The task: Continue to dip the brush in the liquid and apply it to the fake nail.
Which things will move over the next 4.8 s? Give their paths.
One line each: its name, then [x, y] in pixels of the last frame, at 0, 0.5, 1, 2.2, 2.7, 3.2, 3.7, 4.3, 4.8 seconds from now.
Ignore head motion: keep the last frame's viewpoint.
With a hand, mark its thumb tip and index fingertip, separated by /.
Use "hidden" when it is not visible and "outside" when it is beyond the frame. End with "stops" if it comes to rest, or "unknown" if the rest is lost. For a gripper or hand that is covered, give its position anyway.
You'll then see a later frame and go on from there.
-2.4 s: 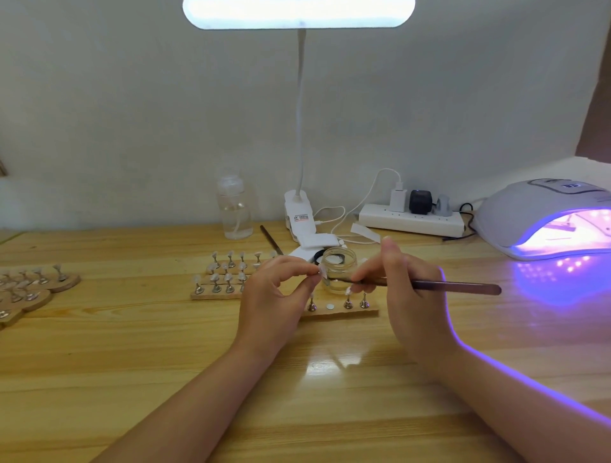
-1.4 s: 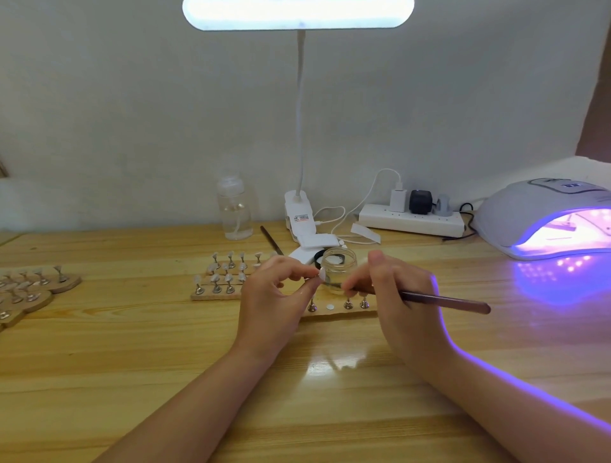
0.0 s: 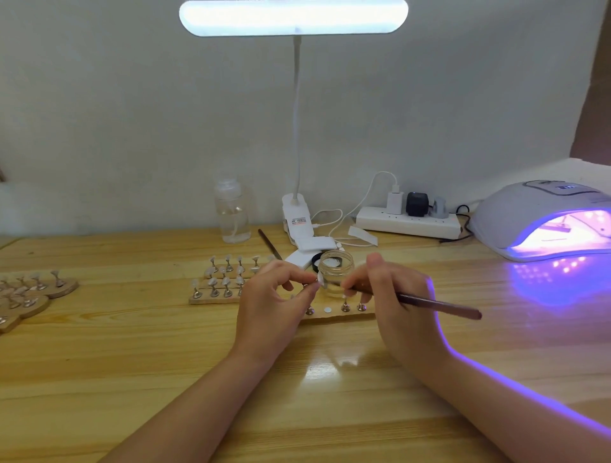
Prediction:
right hand: [371, 251]/[340, 282] [374, 252]/[339, 286] [369, 254]/[337, 286] [369, 255]/[336, 279] [369, 245]/[338, 281] [369, 252]/[340, 275] [359, 257]/[335, 286] [365, 256]/[338, 287] [369, 256]/[335, 285]

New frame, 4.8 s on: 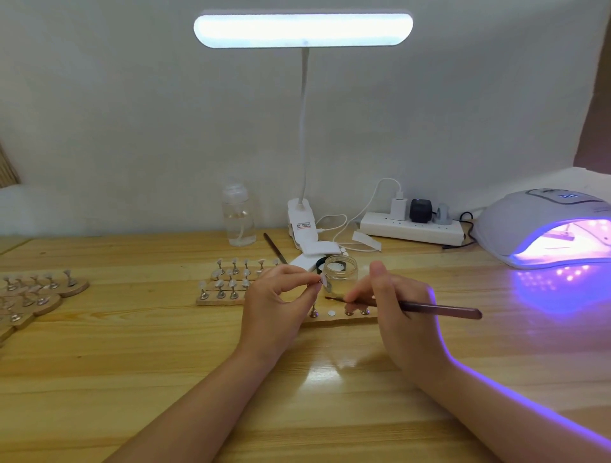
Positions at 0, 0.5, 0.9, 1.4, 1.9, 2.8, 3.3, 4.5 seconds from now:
left hand: [323, 284]/[330, 273] [323, 282]/[329, 273] [323, 283]/[328, 272] [326, 283]/[329, 271] [326, 284]/[328, 276] [323, 283]/[319, 284] stops
right hand: [372, 261]/[339, 288] [362, 253]/[341, 296] [368, 259]/[339, 281] [368, 256]/[343, 290] [374, 258]/[340, 290] [374, 262]/[339, 290] [362, 256]/[337, 292] [364, 258]/[340, 285]

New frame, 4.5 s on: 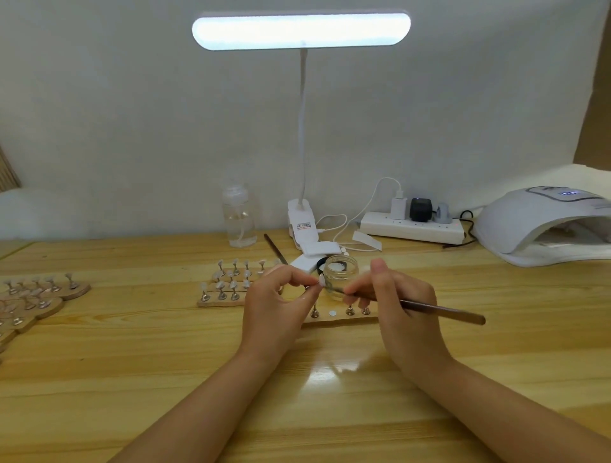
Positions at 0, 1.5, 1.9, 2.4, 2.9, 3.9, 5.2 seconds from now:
brown nail brush: [407, 305] [400, 304] [395, 302] [398, 301] [400, 301] [371, 297] [379, 306]
fake nail on metal stand: [322, 283] [322, 279] [323, 280] [322, 280] [322, 280] [329, 287] [332, 307]
left hand: [321, 285]/[320, 287] [324, 285]/[328, 274] [323, 286]/[328, 274] [327, 286]/[330, 279] [327, 286]/[330, 279] [332, 295]/[338, 282] [345, 318]/[329, 288]
right hand: [365, 258]/[341, 285] [366, 262]/[337, 286] [356, 258]/[335, 281] [365, 255]/[339, 281] [365, 256]/[341, 281] [320, 298]/[327, 273] [340, 303]/[348, 289]

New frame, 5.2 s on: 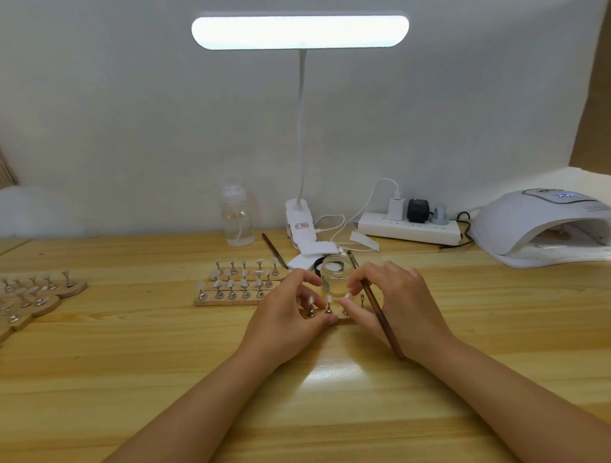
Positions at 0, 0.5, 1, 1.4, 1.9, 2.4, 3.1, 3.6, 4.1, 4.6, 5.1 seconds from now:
brown nail brush: [375, 305] [374, 308] [377, 296] [394, 224] [353, 242] [396, 222] [404, 287] stops
fake nail on metal stand: [347, 305] [344, 297] [329, 284] [324, 277] stops
left hand: [341, 317]/[326, 287] [347, 314]/[333, 274] [331, 292]/[336, 283] [324, 285]/[330, 276] [321, 283]/[328, 276] [321, 284]/[327, 278] [318, 285]/[327, 279] [318, 285]/[327, 274] stops
right hand: [337, 303]/[345, 289] [338, 294]/[341, 283] [342, 273]/[338, 255] [356, 213]/[353, 230] [322, 238]/[342, 250] [371, 211]/[382, 233] [353, 249]/[343, 269] [358, 251]/[339, 270] [366, 248]/[341, 270] [362, 244]/[341, 271] [361, 244]/[343, 279]

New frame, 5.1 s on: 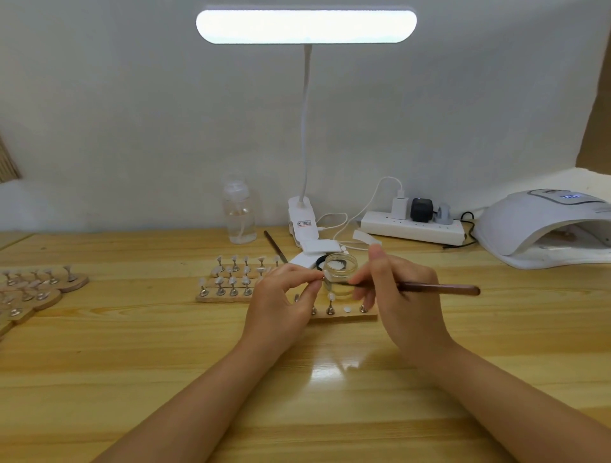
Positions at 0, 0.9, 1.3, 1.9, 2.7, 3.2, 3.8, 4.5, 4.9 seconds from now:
left hand: [320, 281]/[329, 270] [322, 284]/[324, 281] [323, 283]/[325, 280] [323, 284]/[327, 280] stops
right hand: [366, 242]/[347, 278] [376, 246]/[354, 263] [364, 244]/[343, 284] [363, 246]/[341, 275] [376, 245]/[345, 273] [375, 249]/[344, 277] [374, 250]/[343, 280] [375, 249]/[344, 280] [373, 243]/[342, 287]

